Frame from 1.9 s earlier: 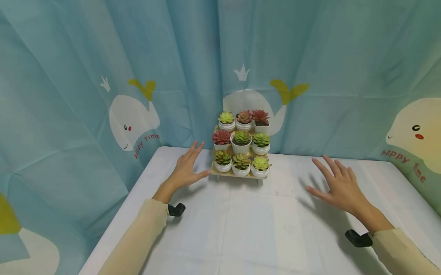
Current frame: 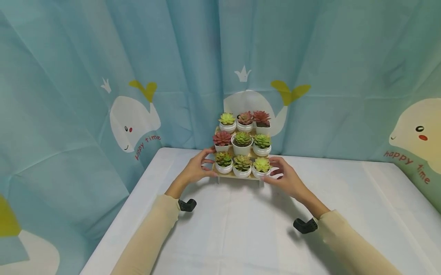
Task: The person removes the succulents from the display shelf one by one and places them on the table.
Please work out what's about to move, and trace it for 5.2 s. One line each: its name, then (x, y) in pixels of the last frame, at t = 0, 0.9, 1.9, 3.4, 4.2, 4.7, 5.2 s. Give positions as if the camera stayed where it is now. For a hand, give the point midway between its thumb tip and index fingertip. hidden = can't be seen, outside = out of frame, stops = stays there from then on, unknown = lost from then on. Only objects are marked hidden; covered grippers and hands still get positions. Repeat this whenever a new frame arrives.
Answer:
light green succulent in white pot: (261, 168) (261, 168) (279, 165) (295, 159) stops
right hand: (265, 169) (264, 170) (281, 166) (297, 159) stops

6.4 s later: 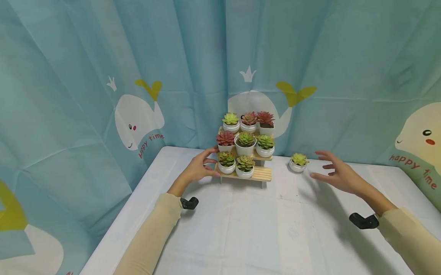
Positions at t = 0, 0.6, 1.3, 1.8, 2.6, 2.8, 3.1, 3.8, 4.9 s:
right hand: (314, 163) (305, 166) (274, 168) (258, 168) (247, 169) (247, 168) (247, 169) (247, 168) (255, 171)

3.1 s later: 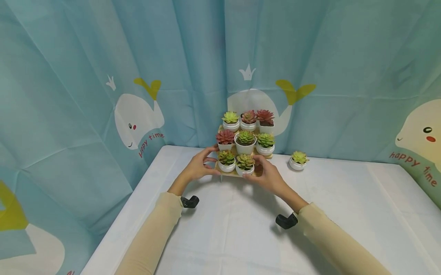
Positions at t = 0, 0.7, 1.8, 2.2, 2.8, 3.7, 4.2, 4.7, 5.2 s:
olive green succulent in white pot: (245, 165) (245, 165) (253, 168) (266, 171) (292, 168) (323, 158) (324, 158) (322, 161) (321, 162)
right hand: (247, 167) (247, 167) (255, 170) (268, 172) (294, 169) (326, 159) (327, 159) (326, 162) (325, 163)

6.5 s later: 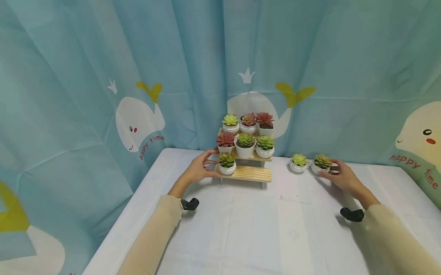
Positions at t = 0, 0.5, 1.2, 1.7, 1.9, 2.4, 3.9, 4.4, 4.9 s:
right hand: (326, 166) (330, 169) (336, 165) (334, 160) (331, 159) (316, 159) (248, 168) (234, 168) (230, 167)

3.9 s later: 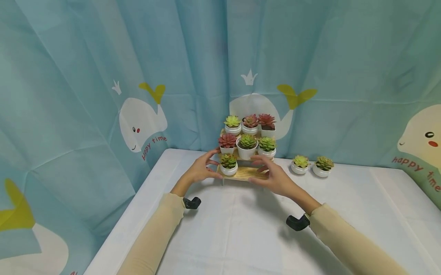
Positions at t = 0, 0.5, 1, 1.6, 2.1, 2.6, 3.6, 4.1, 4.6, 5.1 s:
dark green succulent in white pot: (229, 164) (229, 164) (229, 164) (229, 164) (229, 164) (228, 164) (231, 167) (237, 168) (250, 167) (274, 163)
right hand: (250, 169) (235, 168) (231, 167) (230, 166) (230, 166) (230, 166) (233, 168) (238, 169) (252, 168) (277, 165)

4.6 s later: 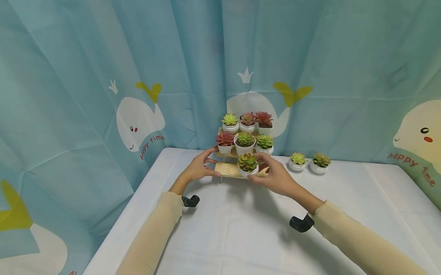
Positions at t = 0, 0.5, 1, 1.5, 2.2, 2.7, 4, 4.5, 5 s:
dark green succulent in white pot: (248, 165) (272, 161) (303, 157) (329, 159) (345, 161) (347, 163) (344, 167) stops
right hand: (249, 166) (274, 162) (306, 159) (332, 161) (348, 163) (351, 165) (349, 167) unknown

